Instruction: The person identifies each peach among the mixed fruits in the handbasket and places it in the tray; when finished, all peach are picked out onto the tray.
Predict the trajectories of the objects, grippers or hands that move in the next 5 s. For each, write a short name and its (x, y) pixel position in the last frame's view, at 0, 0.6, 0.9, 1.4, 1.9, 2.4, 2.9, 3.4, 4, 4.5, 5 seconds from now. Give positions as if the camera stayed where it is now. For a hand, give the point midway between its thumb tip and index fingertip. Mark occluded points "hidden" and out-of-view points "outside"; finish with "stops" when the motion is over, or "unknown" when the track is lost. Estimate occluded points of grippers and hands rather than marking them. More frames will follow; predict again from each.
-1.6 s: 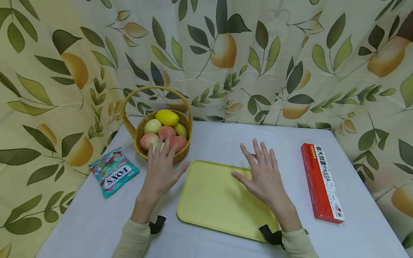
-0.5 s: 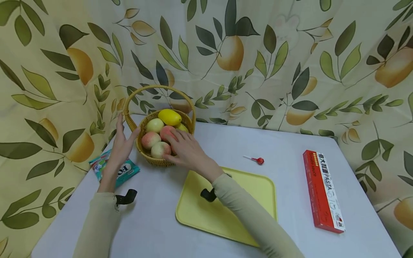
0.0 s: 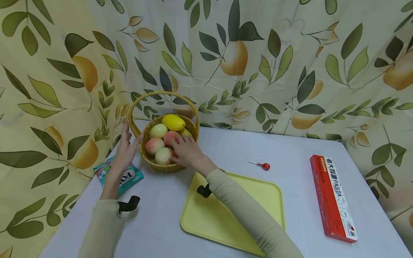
pink and cream peach: hidden hidden (178, 150) (218, 161) (265, 179) (275, 184) (277, 183) (267, 186) (269, 190) (267, 189) (264, 190)
right hand: (177, 150) (183, 150) (181, 150) (220, 160) (267, 176) (279, 181) (279, 180) (269, 182) (269, 187) (268, 185) (266, 181)

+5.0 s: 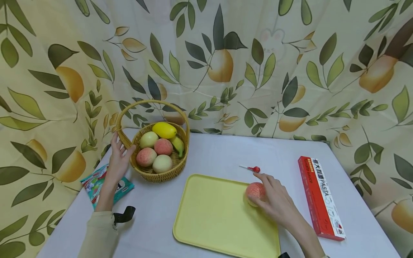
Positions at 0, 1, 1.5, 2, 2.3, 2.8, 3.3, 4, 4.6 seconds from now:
pink and cream peach: (163, 163) (163, 163) (161, 164) (159, 164) (161, 161) (169, 151) (209, 171) (249, 202) (259, 225)
right hand: (256, 184) (156, 164) (153, 159) (162, 164) (165, 161) (176, 150) (208, 173) (249, 199) (256, 220)

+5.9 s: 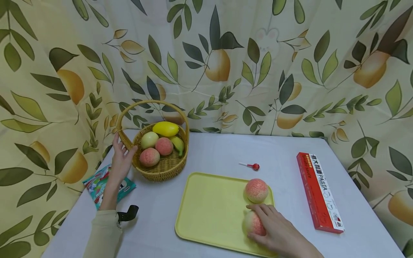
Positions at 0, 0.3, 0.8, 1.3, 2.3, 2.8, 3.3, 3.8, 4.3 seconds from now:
pink and cream peach: (150, 158) (150, 158) (150, 158) (150, 158) (147, 159) (163, 152) (207, 167) (209, 178) (207, 180)
right hand: (253, 220) (250, 217) (219, 194) (176, 167) (153, 158) (169, 153) (208, 168) (210, 180) (208, 181)

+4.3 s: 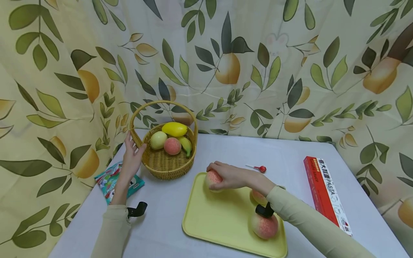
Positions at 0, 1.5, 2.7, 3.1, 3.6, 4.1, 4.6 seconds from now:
pink and cream peach: (172, 146) (172, 146) (173, 153) (170, 153) (189, 159) (206, 181) (213, 200)
right hand: (215, 181) (207, 170) (175, 152) (174, 154) (190, 165) (207, 183) (215, 202)

